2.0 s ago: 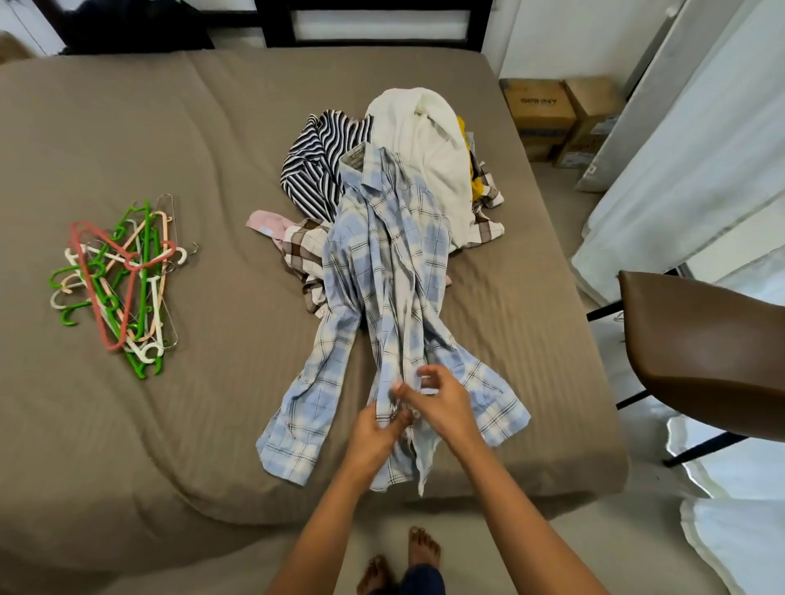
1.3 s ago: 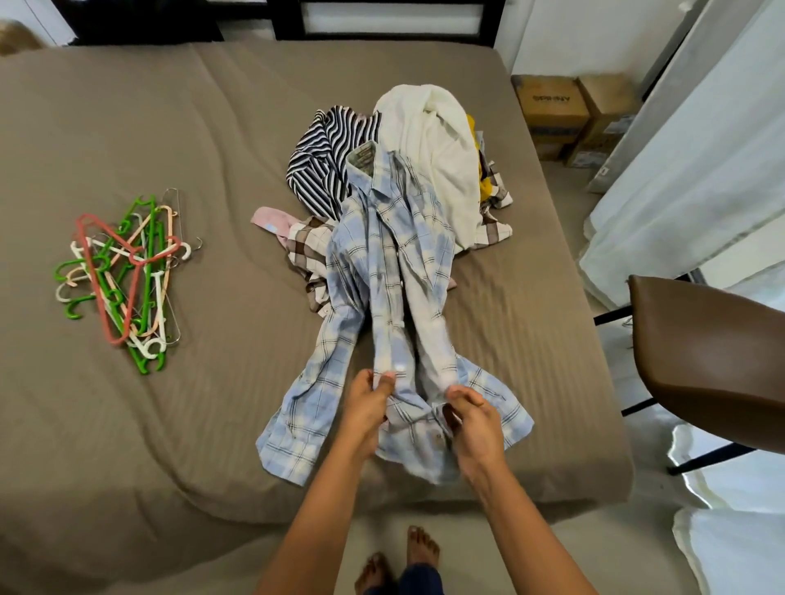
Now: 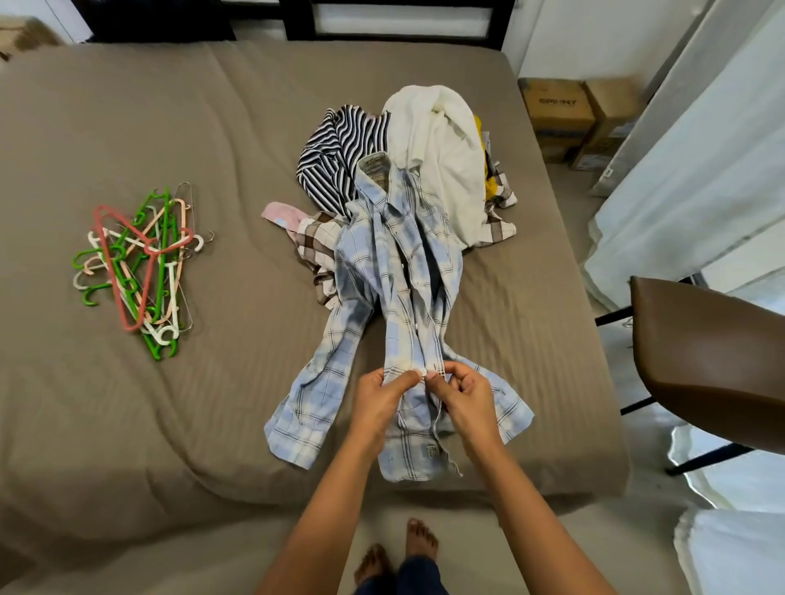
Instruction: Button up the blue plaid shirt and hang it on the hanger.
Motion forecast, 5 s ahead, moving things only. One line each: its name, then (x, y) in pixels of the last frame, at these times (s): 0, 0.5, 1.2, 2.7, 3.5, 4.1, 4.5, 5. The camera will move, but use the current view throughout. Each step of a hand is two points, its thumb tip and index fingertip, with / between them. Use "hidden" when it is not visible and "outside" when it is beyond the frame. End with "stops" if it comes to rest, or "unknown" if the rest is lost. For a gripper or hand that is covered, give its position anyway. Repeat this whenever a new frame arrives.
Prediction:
blue plaid shirt: (408, 307) (410, 307) (414, 306) (399, 310) (388, 309) (397, 319) stops
left hand: (420, 372)/(421, 369) (423, 376)/(422, 373) (435, 375)/(425, 380) (410, 368)/(390, 369) (389, 324)/(382, 358) (396, 343)/(405, 334) (411, 347)/(396, 352) (415, 349)/(403, 358)
right hand: (429, 371)/(429, 374) (430, 380)/(425, 379) (448, 380)/(438, 393) (417, 369)/(418, 375) (424, 339)/(418, 347) (436, 342)/(433, 337) (425, 344)/(425, 341) (416, 358)/(417, 353)

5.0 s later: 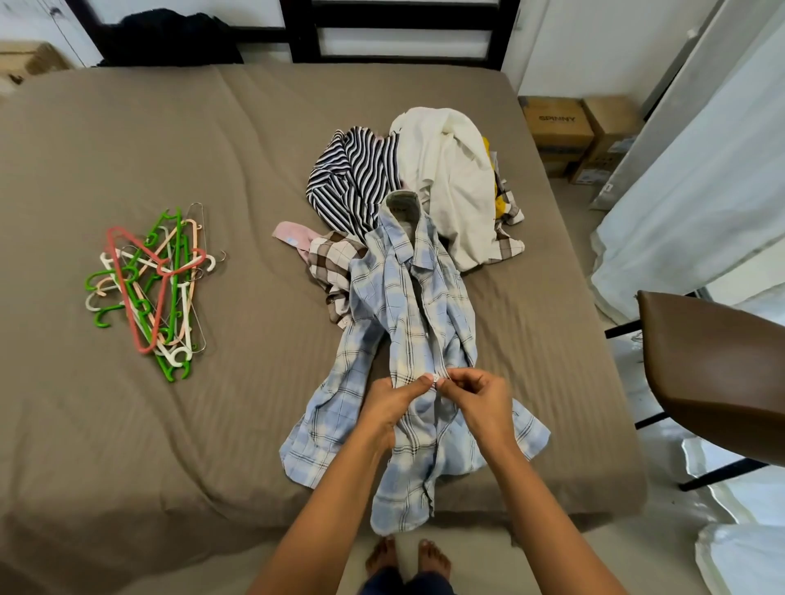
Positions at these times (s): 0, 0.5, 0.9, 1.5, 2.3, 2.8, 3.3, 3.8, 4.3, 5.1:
blue plaid shirt: (417, 343) (418, 347) (419, 348) (424, 347) (421, 364) (419, 385) (421, 386) (423, 393) stops
left hand: (438, 373)/(423, 381) (433, 372)/(414, 393) (435, 382)/(426, 389) (437, 374)/(439, 371) (429, 360)/(427, 359) (396, 377)/(404, 367) (428, 367)/(425, 364) (432, 372)/(426, 374) (435, 373)/(415, 389) (430, 367)/(426, 382)
right hand: (439, 381)/(440, 376) (437, 386)/(438, 384) (446, 381)/(438, 386) (442, 375)/(442, 379) (439, 381)/(441, 371) (458, 381)/(462, 384) (440, 362)/(437, 362) (438, 374)/(436, 369) (441, 378)/(439, 376) (432, 377)/(436, 379)

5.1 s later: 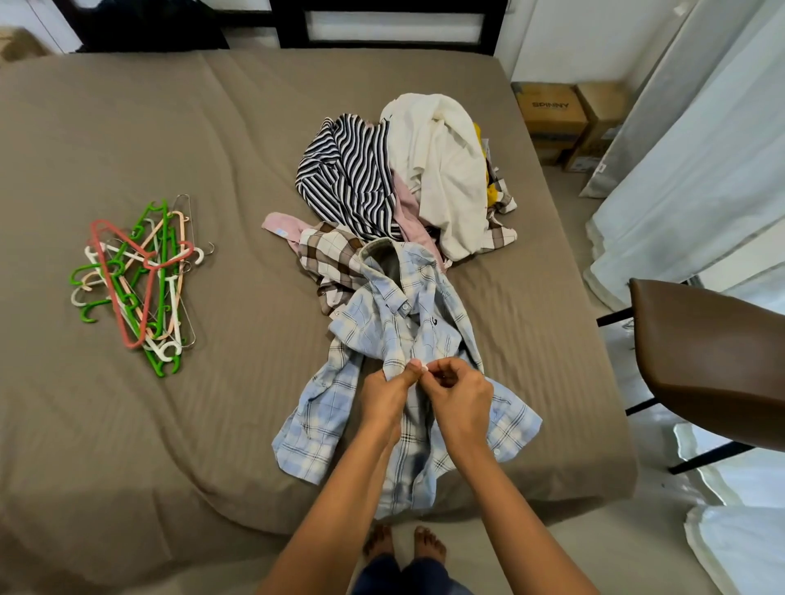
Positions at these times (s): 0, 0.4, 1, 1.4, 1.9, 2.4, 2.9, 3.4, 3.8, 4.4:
blue plaid shirt: (415, 390) (412, 384) (407, 394) (413, 403) (416, 405) (419, 406) (418, 409) (421, 411) (419, 413) (411, 412)
left hand: (421, 358)/(416, 373) (425, 376)/(427, 367) (409, 360)/(412, 359) (401, 368)/(406, 365) (409, 367)/(404, 362) (419, 371)/(415, 361) (420, 373)/(416, 361) (419, 373)/(410, 360) (422, 378)/(413, 378) (418, 379)/(405, 363)
right hand: (423, 368)/(427, 370) (423, 352)/(430, 355) (412, 380)/(428, 369) (439, 378)/(442, 375) (466, 362)/(459, 365) (428, 372)/(429, 371) (428, 377)/(429, 379) (427, 382)/(429, 378) (428, 385)/(427, 387) (426, 388)/(423, 391)

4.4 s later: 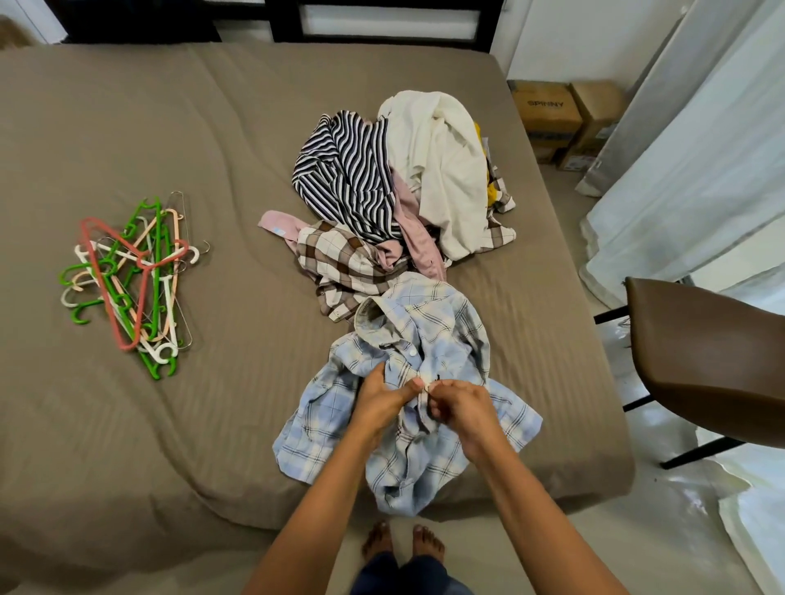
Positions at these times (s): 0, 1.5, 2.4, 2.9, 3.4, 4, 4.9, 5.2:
blue plaid shirt: (417, 415) (417, 419) (421, 342) (417, 347) (409, 354) (409, 354) (410, 346) (409, 343)
metal wire hanger: (184, 274) (184, 274) (181, 270) (171, 275) (207, 133) (476, 217) (430, 292) (427, 291)
red plastic hanger: (125, 276) (125, 276) (125, 276) (114, 270) (66, 247) stops
left hand: (423, 381)/(409, 365) (348, 354)/(350, 352) (210, 373)/(190, 362) (152, 303)/(155, 318) (170, 208)/(172, 204) (380, 250)/(368, 266) (350, 227)/(349, 218) (353, 222)/(354, 219)
right hand: (432, 390)/(429, 393) (490, 362)/(490, 365) (359, 379)/(365, 333) (366, 363)/(370, 335) (385, 281)/(379, 288) (504, 271)/(489, 261) (467, 352)/(468, 353) (450, 367)/(442, 357)

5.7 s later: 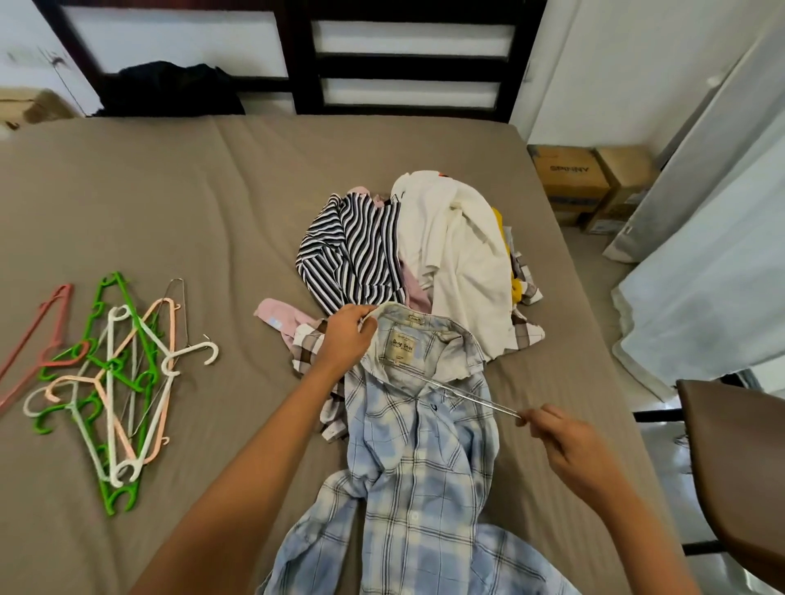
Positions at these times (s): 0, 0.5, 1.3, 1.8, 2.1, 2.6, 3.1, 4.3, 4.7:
blue plaid shirt: (420, 466) (416, 473) (393, 489) (400, 494) (404, 490) (421, 475) (451, 487) (476, 471) hidden
metal wire hanger: (432, 384) (416, 372) (394, 385) (396, 391) (398, 386) (427, 343) (452, 307) hidden hidden
left hand: (371, 314)/(374, 303) (395, 363)/(402, 348) (339, 379)/(336, 384) (348, 392)/(350, 392) (356, 370)/(357, 376) (382, 334)/(377, 338) (386, 320)/(396, 324) unknown
right hand: (540, 427)/(517, 424) (481, 364)/(473, 375) (446, 377)/(442, 376) (479, 353)/(479, 350) (446, 376)/(436, 372) (495, 333)/(480, 321) (559, 302)/(562, 281) unknown

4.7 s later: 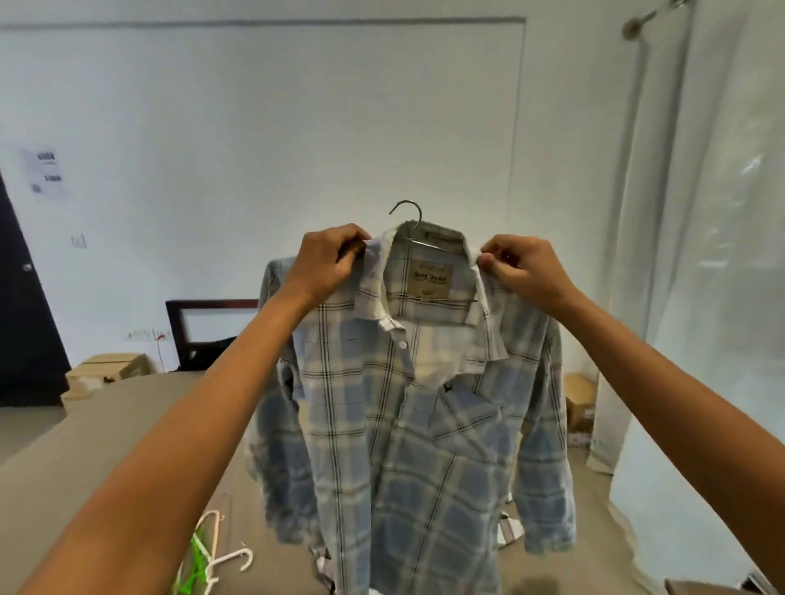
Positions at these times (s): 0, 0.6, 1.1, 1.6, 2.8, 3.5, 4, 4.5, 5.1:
blue plaid shirt: (411, 423) (404, 448) (447, 435) (454, 429) (478, 410) (477, 420) (442, 411) (447, 395) (454, 481)
metal wire hanger: (415, 245) (408, 249) (440, 227) (444, 231) (469, 218) (469, 239) (464, 242) (449, 227) (477, 262)
left hand: (355, 245)/(365, 242) (346, 246)/(357, 244) (321, 241)/(328, 240) (360, 256)/(367, 257) (380, 230)/(384, 235) (408, 248)/(406, 264) (404, 252)/(393, 274) (396, 239)/(386, 269) (406, 269)/(395, 297)
right hand: (479, 257)/(478, 261) (495, 260)/(484, 260) (554, 245)/(534, 230) (513, 224)/(504, 221) (541, 207)/(534, 198) (553, 234)/(554, 220) (442, 325)/(456, 342) (452, 329)/(443, 287) (491, 347)/(499, 348)

